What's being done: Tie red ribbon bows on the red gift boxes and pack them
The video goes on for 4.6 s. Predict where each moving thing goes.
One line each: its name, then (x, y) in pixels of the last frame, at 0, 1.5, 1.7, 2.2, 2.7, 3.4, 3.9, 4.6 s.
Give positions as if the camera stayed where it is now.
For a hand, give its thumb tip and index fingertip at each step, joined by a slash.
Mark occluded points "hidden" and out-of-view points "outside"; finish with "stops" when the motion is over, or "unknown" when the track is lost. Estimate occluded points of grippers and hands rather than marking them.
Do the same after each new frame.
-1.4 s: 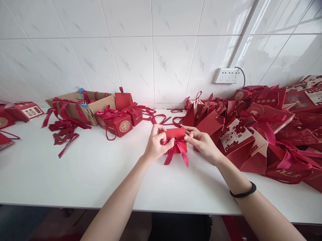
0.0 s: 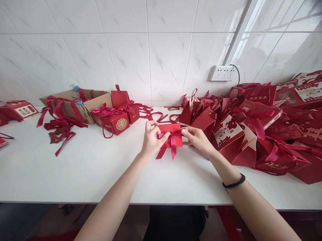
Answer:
left hand: (167, 132)/(157, 137) (157, 128)/(156, 127) (156, 130)/(154, 131) (161, 127)/(159, 129) (160, 131)/(159, 135) (159, 134)/(159, 130) (160, 129)/(161, 131) (161, 132)/(161, 132)
right hand: (180, 129)/(182, 136) (177, 148)/(176, 122) (177, 148)/(177, 121) (174, 147)/(177, 121) (173, 146)/(177, 120) (175, 147)/(177, 121) stops

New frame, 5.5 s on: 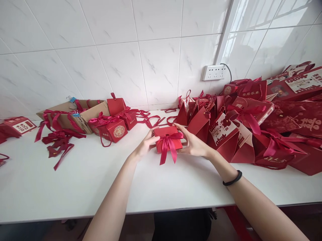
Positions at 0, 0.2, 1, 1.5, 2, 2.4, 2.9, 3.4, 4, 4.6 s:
red gift box with gold emblem and ribbon bow: (168, 139) (168, 138) (167, 137) (168, 139) (163, 138) (133, 155) (87, 158) (91, 140) stops
red triangular gift box with window: (199, 125) (199, 125) (199, 125) (199, 125) (199, 125) (199, 125) (199, 125) (199, 125) (200, 128) (170, 190)
left hand: (160, 136)/(163, 129) (157, 134)/(153, 127) (169, 140)/(158, 125) (170, 140)/(159, 129) (163, 134)/(153, 131) (133, 173)/(113, 150) (97, 165)/(67, 162) (106, 159)/(88, 151) (155, 166)/(150, 150) (169, 161)/(167, 149)
right hand: (175, 151)/(172, 122) (175, 150)/(173, 123) (174, 155)/(175, 121) (176, 133)/(183, 140) (180, 129)/(176, 134) (170, 141)/(171, 144) (169, 150)/(169, 152) (170, 150)/(169, 153) (196, 123)/(208, 109) (184, 161)/(184, 161)

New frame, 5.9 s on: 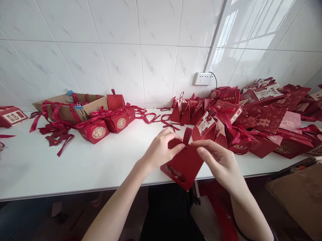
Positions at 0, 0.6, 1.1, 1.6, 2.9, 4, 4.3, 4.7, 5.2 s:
red triangular gift box with window: (183, 164) (186, 150) (183, 123) stops
red gift box with bow and cord handle: (117, 122) (117, 122) (117, 122) (120, 124) (175, 155) (168, 153) stops
left hand: (184, 145)/(183, 140) (138, 133)/(132, 125) (110, 127)/(105, 118) (122, 124)/(117, 113) (188, 198)/(169, 159) (153, 151)/(152, 153) (162, 173)/(159, 180) (147, 150)/(144, 147) (161, 154)/(159, 158)
right hand: (195, 148)/(189, 145) (192, 128)/(191, 126) (177, 161)/(174, 156) (176, 173)/(171, 174) (173, 176)/(199, 158) (174, 154)/(175, 143) (174, 155)/(175, 143) (175, 158)/(175, 143) (175, 161)/(179, 149)

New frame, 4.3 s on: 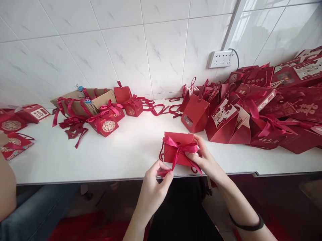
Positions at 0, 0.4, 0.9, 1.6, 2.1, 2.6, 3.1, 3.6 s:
left hand: (172, 168)/(168, 175) (155, 145)/(152, 141) (170, 148)/(168, 153) (172, 147)/(171, 148) (167, 150)/(166, 153) (166, 150)/(166, 155) (167, 148)/(166, 153) (164, 145)/(165, 148)
right hand: (185, 150)/(186, 137) (186, 153)/(185, 136) (187, 158)/(191, 144) (188, 148)/(191, 145) (189, 143)/(188, 147) (193, 143)/(193, 149) (192, 141)/(192, 147) (191, 138)/(193, 148)

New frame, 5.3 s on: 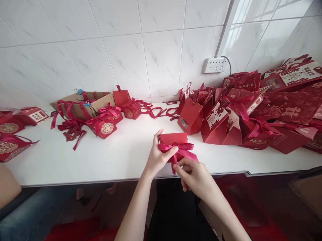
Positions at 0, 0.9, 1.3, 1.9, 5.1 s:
left hand: (176, 146)/(163, 132) (176, 142)/(165, 133) (170, 141)/(158, 130) (161, 143)/(160, 147) outside
right hand: (174, 168)/(176, 176) (185, 175)/(189, 186) (187, 143)/(190, 150) (185, 153)/(186, 158) outside

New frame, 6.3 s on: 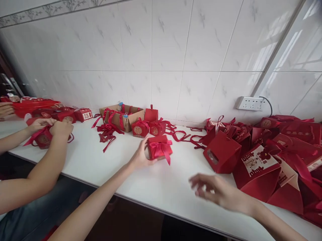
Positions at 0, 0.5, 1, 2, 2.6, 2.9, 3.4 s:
red gift box with gold emblem and ribbon bow: (158, 148) (200, 155) (203, 150) (200, 151) stops
left hand: (156, 156)/(148, 133) (195, 164)/(189, 135) (186, 151)/(193, 138) (202, 165)/(202, 158) (191, 144)/(188, 143) (189, 147)/(194, 145) (201, 159)/(208, 162)
right hand: (196, 190)/(189, 181) (204, 166)/(213, 139) (200, 161)/(219, 139) (199, 162)/(217, 139) (199, 161)/(216, 138) (199, 161)/(216, 139) (199, 162)/(218, 139)

